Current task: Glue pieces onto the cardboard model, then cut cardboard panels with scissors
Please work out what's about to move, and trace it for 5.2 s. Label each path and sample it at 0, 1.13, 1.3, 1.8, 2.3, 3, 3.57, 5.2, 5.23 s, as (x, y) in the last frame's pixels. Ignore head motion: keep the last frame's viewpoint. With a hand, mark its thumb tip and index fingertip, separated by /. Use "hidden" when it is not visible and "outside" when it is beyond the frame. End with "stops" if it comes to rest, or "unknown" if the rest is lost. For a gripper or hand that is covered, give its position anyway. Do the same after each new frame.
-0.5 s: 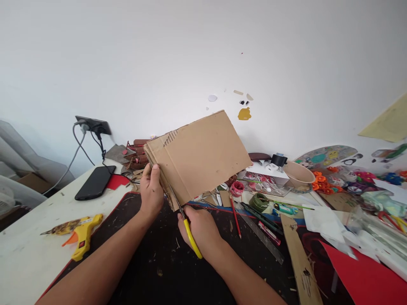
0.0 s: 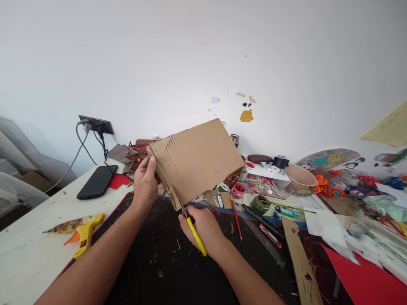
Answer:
brown cardboard sheet: (196, 161) (195, 159) (196, 159) (197, 159) (197, 154) (183, 153) (144, 120) (185, 158) (184, 157)
scissors with yellow and red handles: (188, 219) (186, 221) (186, 222) (186, 223) (191, 219) (187, 222) (197, 211) (230, 190) (230, 190)
left hand: (155, 156)/(160, 158) (151, 157)/(159, 160) (152, 157)/(160, 160) (153, 158)/(161, 163) (147, 155)/(155, 156) (139, 147)/(139, 153) (121, 150)/(121, 147) (189, 176)/(185, 168) (189, 176)/(185, 169)
right hand: (180, 218)/(184, 222) (163, 242)/(176, 223) (163, 236)/(177, 222) (167, 229)/(177, 224) (180, 220)/(186, 220) (177, 224)/(185, 220) (181, 211)/(187, 212) (224, 178)/(220, 186) (224, 179)/(220, 186)

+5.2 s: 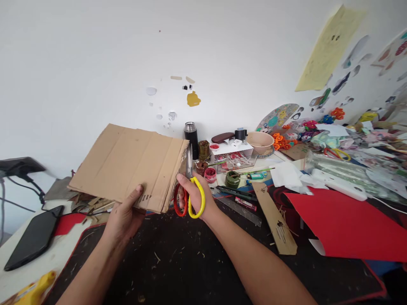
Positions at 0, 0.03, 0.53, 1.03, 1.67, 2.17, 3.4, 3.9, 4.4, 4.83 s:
brown cardboard sheet: (132, 167) (132, 167) (148, 171) (160, 176) (125, 167) (140, 174) hidden hidden (92, 168) (92, 172)
scissors with yellow and red handles: (189, 182) (190, 182) (192, 183) (188, 185) (184, 189) (183, 190) (176, 197) (177, 194) (190, 187) (197, 180)
left hand: (144, 185)/(140, 177) (144, 185)/(140, 178) (150, 187)/(150, 179) (155, 193)/(158, 183) (144, 185)/(145, 181) (146, 187)/(147, 180) unknown

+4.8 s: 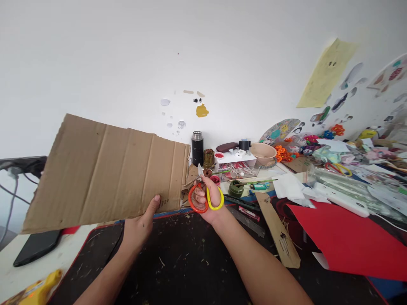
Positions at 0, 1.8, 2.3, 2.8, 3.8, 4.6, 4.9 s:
brown cardboard sheet: (111, 174) (87, 185) (87, 186) (87, 187) (158, 180) (157, 179) (140, 176)
scissors with yellow and red handles: (204, 186) (173, 213) (171, 214) (173, 211) (192, 189) (189, 195) (187, 194)
left hand: (162, 196)/(153, 195) (140, 195)/(137, 191) unknown
right hand: (199, 172)/(200, 188) (155, 226)/(162, 217) (156, 233)/(160, 218) (167, 215)/(157, 211) (202, 180)/(174, 190) (198, 184)/(171, 195) (193, 180)/(169, 194)

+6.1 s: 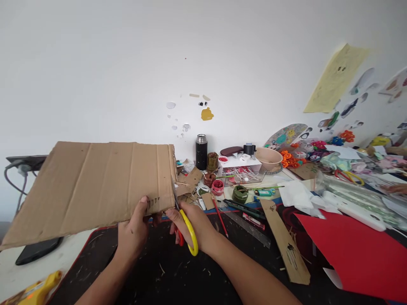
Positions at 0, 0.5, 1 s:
brown cardboard sheet: (100, 186) (100, 190) (94, 197)
left hand: (146, 198)/(149, 216) (153, 204)/(153, 206) (155, 206)/(153, 209)
right hand: (164, 211)/(169, 219) (169, 203)/(169, 214) (170, 203)/(175, 215)

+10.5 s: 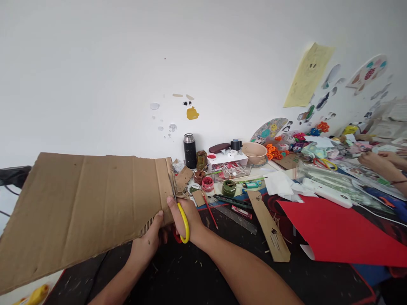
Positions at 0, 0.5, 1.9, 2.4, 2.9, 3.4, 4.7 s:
brown cardboard sheet: (93, 209) (94, 208) (99, 204) (101, 203) (103, 202) (95, 209) (93, 207)
right hand: (165, 196)/(162, 207) (165, 196)/(161, 206) (158, 205)/(166, 214) (158, 204)/(164, 214) (158, 204)/(163, 214) (154, 211)/(162, 216) (153, 215)/(158, 215)

